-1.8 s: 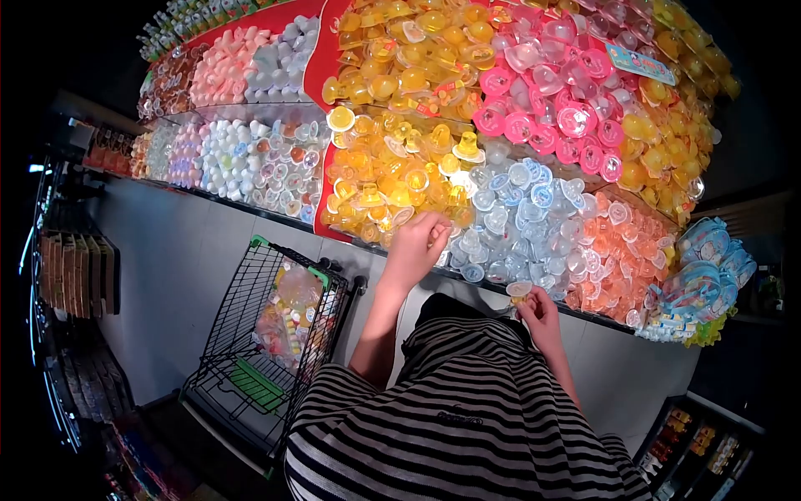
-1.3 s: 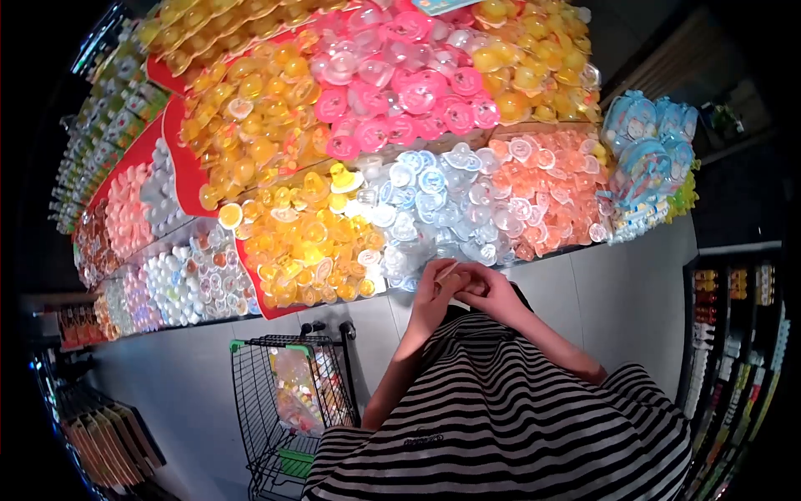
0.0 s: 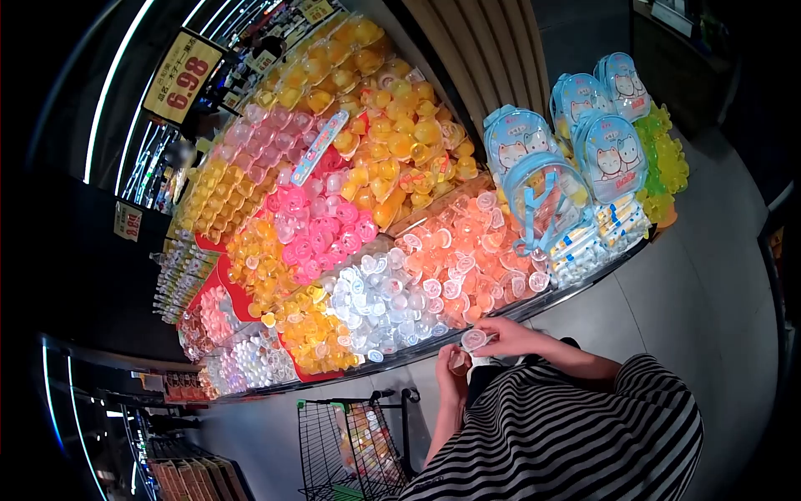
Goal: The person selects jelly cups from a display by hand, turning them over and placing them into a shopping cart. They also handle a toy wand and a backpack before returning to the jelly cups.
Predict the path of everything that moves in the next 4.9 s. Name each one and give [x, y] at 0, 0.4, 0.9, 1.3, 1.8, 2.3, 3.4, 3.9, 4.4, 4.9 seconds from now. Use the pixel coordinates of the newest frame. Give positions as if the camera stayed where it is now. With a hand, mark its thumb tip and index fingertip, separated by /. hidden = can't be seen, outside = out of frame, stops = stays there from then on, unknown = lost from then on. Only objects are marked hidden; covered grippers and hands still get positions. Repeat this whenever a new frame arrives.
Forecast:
peach jelly cup with white lid: [474, 338] [505, 326] [550, 329] [559, 317] [545, 322] [498, 337] [389, 373] [390, 373] [383, 371] [389, 386]
yellow-green jelly cup: hidden hidden hidden hidden [397, 86] [441, 349] [287, 356] hidden hidden hidden
left hand: [446, 348]/[456, 348] [506, 340]/[498, 317] [405, 91]/[391, 84] [403, 87]/[382, 85] [392, 87]/[384, 82] [438, 348]/[441, 339] [288, 354]/[285, 352] [292, 324]/[282, 317] [283, 353]/[281, 351] [355, 427]/[346, 431]
right hand: [476, 355]/[472, 341] [511, 328]/[495, 327] [547, 339]/[543, 333] [556, 330]/[555, 327] [542, 335]/[541, 330] [500, 346]/[496, 344] [388, 383]/[390, 376] [389, 383]/[391, 374] [384, 381]/[383, 371] [389, 395]/[387, 386]

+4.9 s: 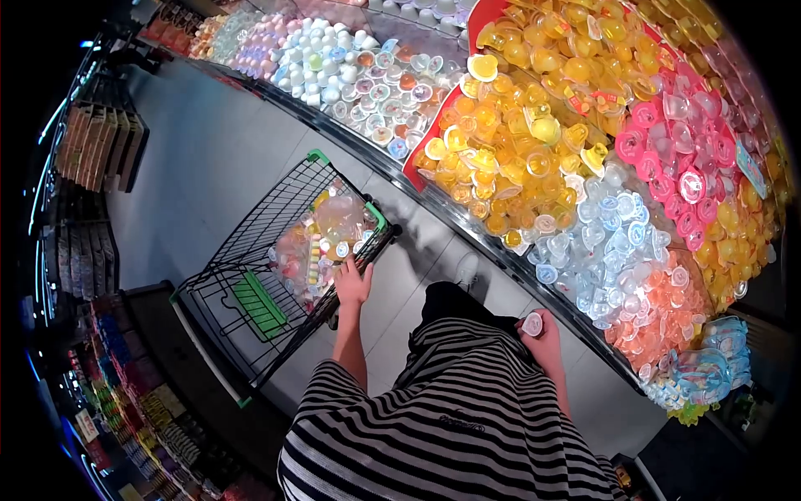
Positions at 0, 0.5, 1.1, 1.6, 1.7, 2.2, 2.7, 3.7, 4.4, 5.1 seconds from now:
shopping cart with green trim: [285, 273] [287, 269] [330, 279] [354, 277] [355, 275] [369, 294] [434, 263] stops
peach jelly cup with white lid: [532, 324] [537, 381] [525, 445] [543, 434] [547, 423] [579, 366] [597, 325] [596, 340] [580, 366] [601, 367]
small yellow jelly cup: hidden hidden hidden hidden hidden hidden [626, 353] [674, 348] [616, 369] [621, 368]
orange jelly cup: hidden hidden hidden hidden hidden hidden hidden hidden [627, 349] [625, 381]
left hand: [373, 267]/[349, 254] [375, 286]/[363, 259] [404, 345]/[400, 313] [426, 341]/[423, 301] [427, 334]/[420, 302] [487, 325]/[470, 315] [604, 333]/[608, 325] [602, 352]/[607, 342] [595, 345]/[594, 355] [606, 360]/[601, 370]
right hand: [521, 331]/[528, 320] [524, 383]/[531, 377] [516, 443]/[526, 441] [531, 435]/[542, 428] [535, 424]/[545, 417] [567, 371]/[570, 367] [617, 348]/[623, 341] [689, 334]/[686, 327] [634, 355]/[620, 351] [619, 383]/[627, 376]

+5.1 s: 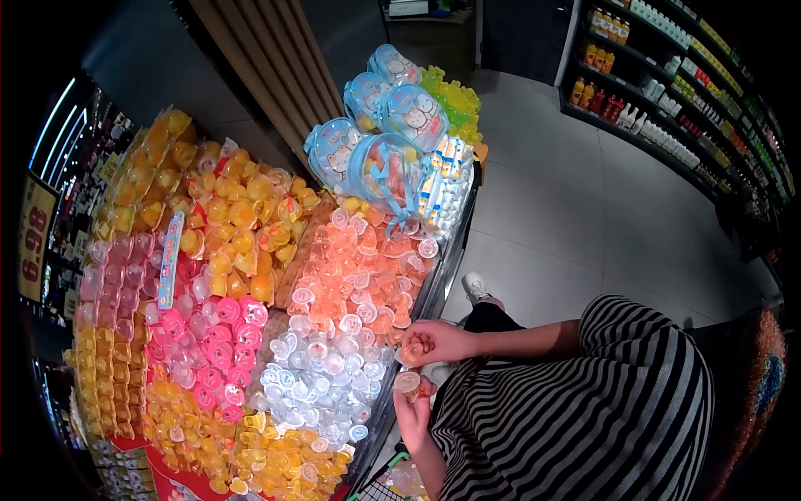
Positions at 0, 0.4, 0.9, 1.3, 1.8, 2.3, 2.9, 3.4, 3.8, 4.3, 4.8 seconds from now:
yellow toy wand: hidden hidden hidden [440, 67] [457, 39] [464, 101] [400, 313] [382, 312] [379, 279] [357, 267] [364, 365]
peach jelly cup with white lid: [408, 382] [423, 346] hidden hidden hidden hidden [414, 335] [375, 395] [378, 403] [370, 416] [368, 410]
small yellow jelly cup: [402, 358] [408, 339] [439, 264] [449, 238] [442, 237] [429, 262] [403, 343] [385, 407] [363, 393] [353, 404] [358, 395]
orange jelly cup: [412, 352] [425, 316] [452, 254] [461, 230] [455, 229] [412, 244] [390, 332] [339, 295] [350, 287] hidden hidden
left hand: [397, 384]/[414, 373] [392, 342]/[408, 328] [422, 264]/[442, 255] [434, 235]/[449, 227] [425, 236]/[439, 227] [415, 269]/[427, 253] [381, 346]/[394, 323] [364, 406]/[374, 389] [356, 402]/[362, 383] [347, 415]/[351, 395] [358, 402]/[356, 396]
right hand: [414, 365]/[406, 350] [434, 327]/[412, 315] [455, 89]/[452, 86] [441, 79]/[435, 67] [455, 32]/[456, 28] [463, 107]/[453, 102] [402, 317]/[378, 316] [341, 282]/[345, 297] [350, 283]/[352, 279] [353, 279]/[347, 258] [359, 381]/[354, 373]

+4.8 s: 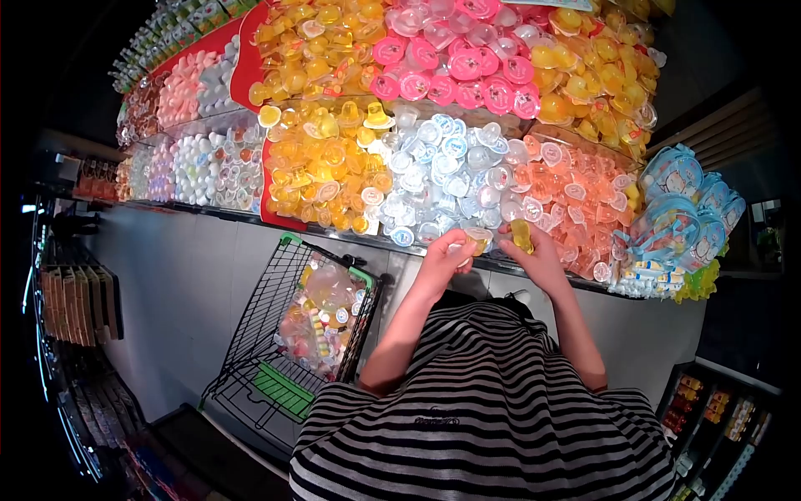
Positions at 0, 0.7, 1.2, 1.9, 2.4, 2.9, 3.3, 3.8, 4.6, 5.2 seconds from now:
yellow toy wand: [521, 245] [519, 273] [517, 272] [598, 303] [568, 311] [575, 418] [603, 438] [634, 362] [654, 316] [665, 318]
peach jelly cup with white lid: [461, 256] [356, 189] [472, 261] hidden hidden hidden hidden hidden hidden hidden
left hand: [470, 244]/[472, 239] [330, 183]/[343, 158] [476, 257]/[477, 250] [597, 251]/[596, 246] [557, 336]/[555, 334] [600, 392]/[597, 404] [632, 386]/[635, 387] [675, 351]/[674, 345] [661, 310]/[659, 314] [668, 322]/[664, 321]
right hand: [502, 243]/[504, 234] [499, 269]/[500, 260] [513, 283]/[515, 274] [606, 302]/[603, 288] [567, 329]/[559, 319] [568, 423]/[555, 421] [594, 457]/[582, 454] [630, 383]/[621, 381] [734, 272]/[736, 267] [731, 259]/[735, 252]

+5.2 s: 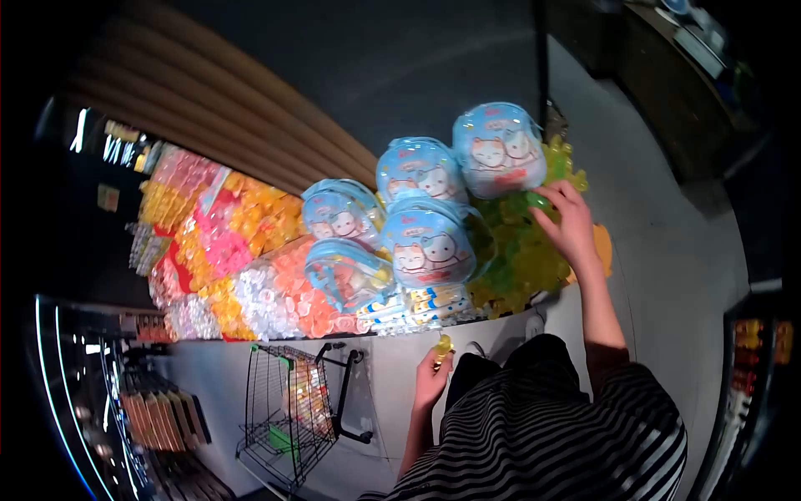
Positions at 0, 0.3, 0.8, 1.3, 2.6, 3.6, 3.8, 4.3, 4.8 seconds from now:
yellow toy wand: [442, 351] [447, 360] [368, 395] [322, 389] [258, 346] [356, 373] [440, 397] [578, 254] hidden
left hand: [450, 355]/[452, 354] [453, 363]/[454, 361] [373, 402]/[367, 389] [329, 409]/[336, 407] [224, 344]/[240, 325] [346, 371]/[351, 364] [362, 370]/[364, 365] [361, 380]/[361, 377] [362, 381]/[364, 377]
right hand: [538, 210]/[540, 191] [535, 219]/[538, 202] [365, 398]/[363, 387] [311, 391]/[307, 376] [260, 353]/[263, 355] [359, 376]/[365, 364] [449, 402]/[473, 400] [567, 251]/[590, 239] [543, 220]/[549, 195]

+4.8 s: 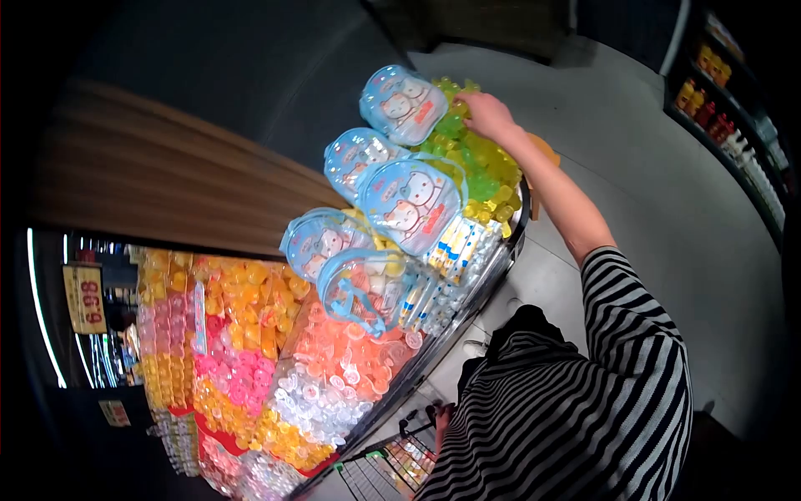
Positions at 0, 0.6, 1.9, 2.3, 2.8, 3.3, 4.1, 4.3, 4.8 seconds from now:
orange jelly cup: hidden hidden [325, 429] [351, 436] [349, 442] [351, 436] [341, 440] [338, 442] [348, 441]
orange jelly cup: hidden hidden hidden [308, 379] [313, 362] [315, 373] hidden hidden hidden
left hand: [455, 405]/[454, 402] [453, 410]/[457, 410] [331, 441]/[342, 428] [345, 434]/[350, 425] [348, 441]/[347, 434] [341, 434]/[352, 428] [348, 434]/[346, 426] [343, 447]/[337, 437] [279, 444]/[273, 443]
right hand: [468, 119]/[456, 101] [406, 331]/[402, 328] [325, 429]/[320, 422] [334, 408]/[327, 395] [319, 367]/[317, 352] [316, 377]/[314, 358] [345, 444]/[328, 442] [343, 442]/[331, 436] [351, 446]/[342, 438]

